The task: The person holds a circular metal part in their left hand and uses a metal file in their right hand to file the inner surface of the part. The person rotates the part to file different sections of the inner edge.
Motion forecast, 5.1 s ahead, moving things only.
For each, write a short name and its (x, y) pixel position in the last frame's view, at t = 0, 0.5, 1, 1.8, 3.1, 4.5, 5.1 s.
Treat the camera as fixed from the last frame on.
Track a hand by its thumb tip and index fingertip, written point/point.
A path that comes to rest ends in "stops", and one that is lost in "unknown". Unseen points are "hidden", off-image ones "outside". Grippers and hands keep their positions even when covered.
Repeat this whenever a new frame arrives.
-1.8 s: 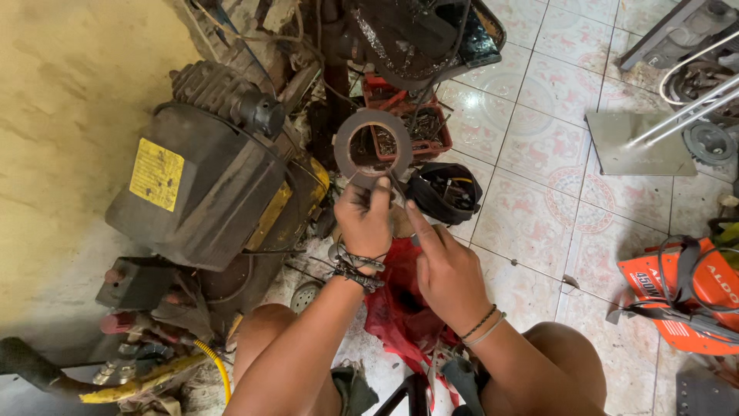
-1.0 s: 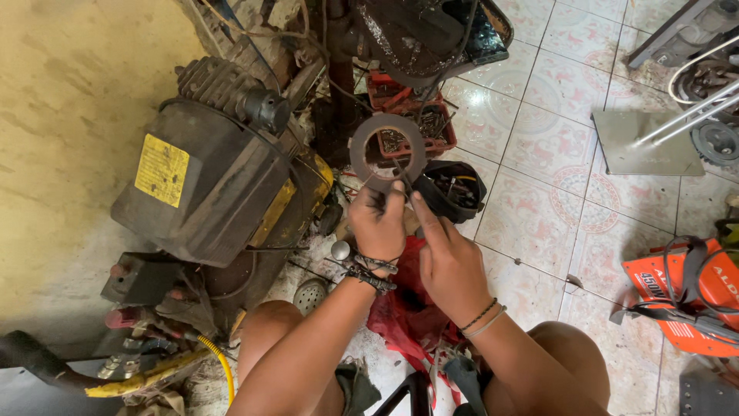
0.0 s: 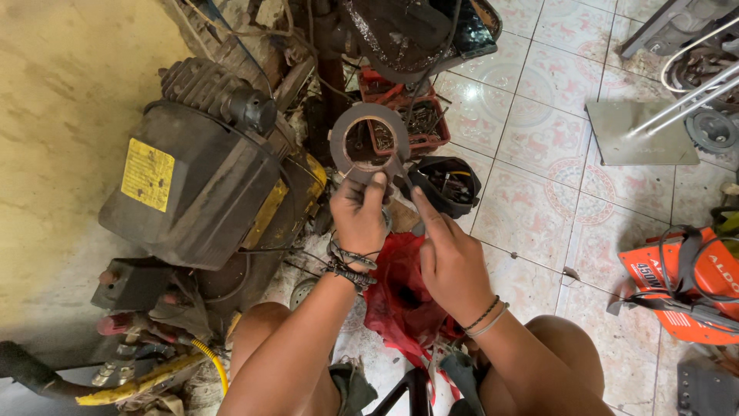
dark metal ring plate: (369, 142) (380, 140) (379, 140) (391, 151) (351, 137) (341, 135) (354, 138)
thin flat metal file blade: (416, 194) (425, 187) (420, 190) (414, 190) (404, 196) stops
left hand: (379, 176)/(386, 186) (388, 178)/(396, 190) (389, 178)/(399, 185) (398, 187)/(402, 203) (362, 172)/(372, 174) (353, 167)/(365, 177) (366, 172)/(374, 178)
right hand: (436, 233)/(414, 189) (444, 227)/(424, 185) (441, 228)/(418, 188) (434, 226)/(412, 187) (431, 234)/(402, 196) stops

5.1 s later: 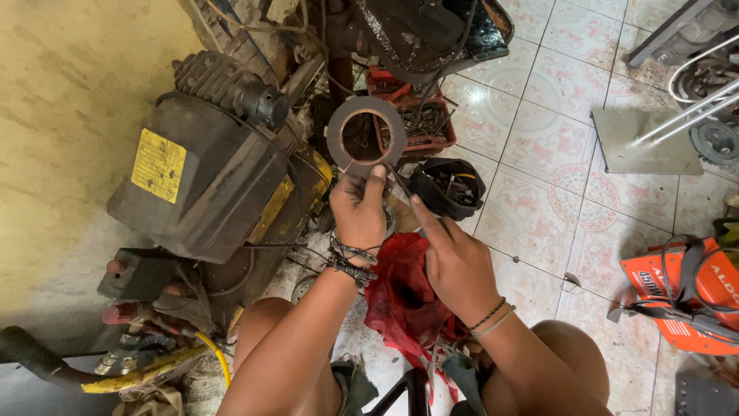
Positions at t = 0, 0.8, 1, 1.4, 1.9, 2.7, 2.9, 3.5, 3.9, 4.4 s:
dark metal ring plate: (365, 136) (371, 141) (367, 139) (368, 139) (399, 154) (355, 137) (361, 135) (373, 140) (386, 147) (401, 157)
thin flat metal file blade: (412, 198) (411, 198) (411, 198) (411, 199) (419, 188) (408, 199) (416, 197) (414, 196) (413, 190) (416, 181)
left hand: (376, 171)/(383, 177) (382, 172)/(390, 180) (378, 172)/(388, 182) (380, 171)/(391, 185) (406, 187)/(411, 206) (367, 169)/(377, 174) (370, 171)/(379, 174) (383, 175)/(391, 178) (394, 180)/(399, 190) (406, 182)/(413, 207)
right hand: (439, 236)/(412, 198) (438, 236)/(410, 198) (439, 236)/(412, 199) (439, 236)/(410, 199) (442, 226)/(418, 187) (436, 240)/(408, 202) (444, 236)/(417, 198) (441, 235)/(415, 198) (437, 230)/(413, 189) (435, 221)/(415, 178)

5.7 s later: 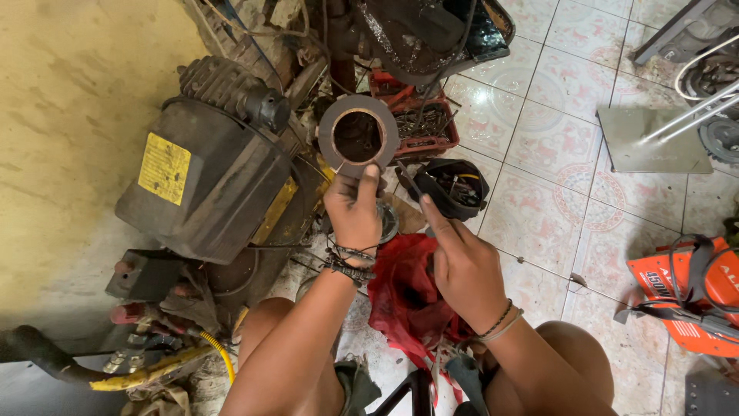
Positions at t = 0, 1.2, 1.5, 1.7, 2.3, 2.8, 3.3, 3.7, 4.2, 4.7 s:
dark metal ring plate: (358, 135) (393, 137) (389, 138) (388, 137) (391, 139) (459, 194) (467, 233) (471, 238) (463, 209) (457, 181)
thin flat metal file blade: (420, 196) (433, 194) (430, 197) (427, 197) (441, 198) (507, 213) (517, 243) (520, 241) (516, 242) (511, 227)
left hand: (368, 170)/(378, 171) (390, 177)/(406, 193) (389, 177)/(407, 190) (388, 174)/(405, 191) (392, 176)/(410, 192) (441, 223)/(442, 245) (465, 269)/(459, 255) (451, 256)/(443, 254) (438, 215)/(446, 217) (431, 197)/(438, 204)
right hand: (449, 236)/(423, 199) (453, 231)/(435, 193) (449, 233)/(429, 195) (449, 236)/(429, 197) (459, 228)/(446, 189) (497, 193)/(487, 191) (500, 226)/(492, 230) (502, 231)/(494, 234) (506, 216)/(494, 224) (498, 203)/(486, 211)

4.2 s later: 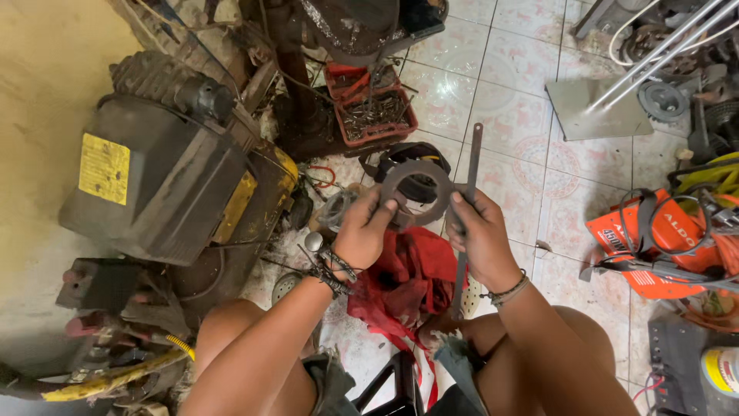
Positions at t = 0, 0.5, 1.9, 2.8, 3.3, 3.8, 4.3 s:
dark metal ring plate: (417, 193) (407, 165) (367, 148) (389, 161) (380, 160) (373, 158) (360, 152)
thin flat metal file blade: (468, 220) (459, 204) (390, 185) (437, 198) (424, 187) (391, 188) (388, 193)
left hand: (393, 200)/(402, 202) (384, 182)/(391, 188) (357, 174)/(369, 177) (388, 194)/(373, 173) (385, 193)/(367, 171) (382, 190)/(364, 174) (372, 184)/(351, 167)
right hand: (456, 196)/(447, 205) (445, 182)/(436, 191) (395, 196)/(398, 212) (419, 185)/(413, 199) (413, 181)/(403, 203) (407, 193)/(397, 225) (398, 199)/(385, 209)

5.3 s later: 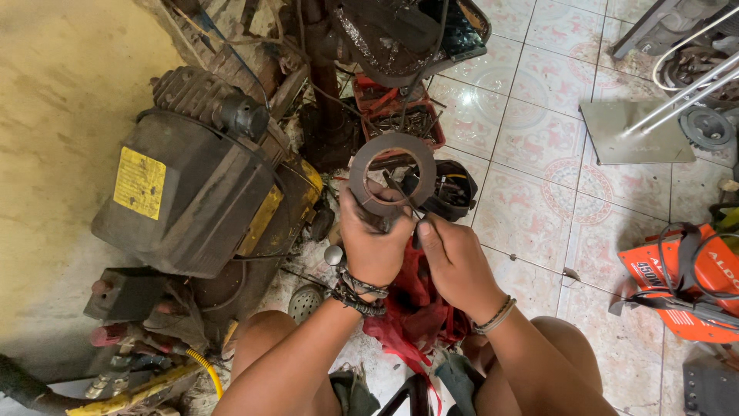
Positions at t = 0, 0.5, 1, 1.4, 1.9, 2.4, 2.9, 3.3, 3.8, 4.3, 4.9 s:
dark metal ring plate: (393, 173) (385, 169) (389, 171) (389, 170) (420, 182) (418, 187) (400, 176) (400, 176) (403, 177) (398, 174) (389, 171)
thin flat metal file blade: (416, 213) (408, 214) (411, 214) (414, 214) (471, 223) (474, 221) (457, 201) (424, 208) (421, 207) (422, 208) (416, 212)
left hand: (404, 208)/(383, 190) (397, 206)/(374, 182) (401, 208)/(379, 186) (401, 206)/(380, 183) (419, 218)/(400, 196) (431, 217)/(402, 199) (415, 205)/(387, 190) (411, 203)/(387, 190) (414, 206)/(388, 189) (410, 204)/(385, 188) (398, 200)/(372, 186)
right hand: (429, 220)/(422, 249) (421, 225)/(421, 260) (426, 221)/(424, 260) (432, 222)/(422, 257) (450, 204)/(444, 216) (448, 206)/(442, 211) (466, 200)/(435, 221) (437, 216)/(432, 252) (433, 217)/(430, 248) (432, 216)/(431, 249) (431, 218)/(426, 247)

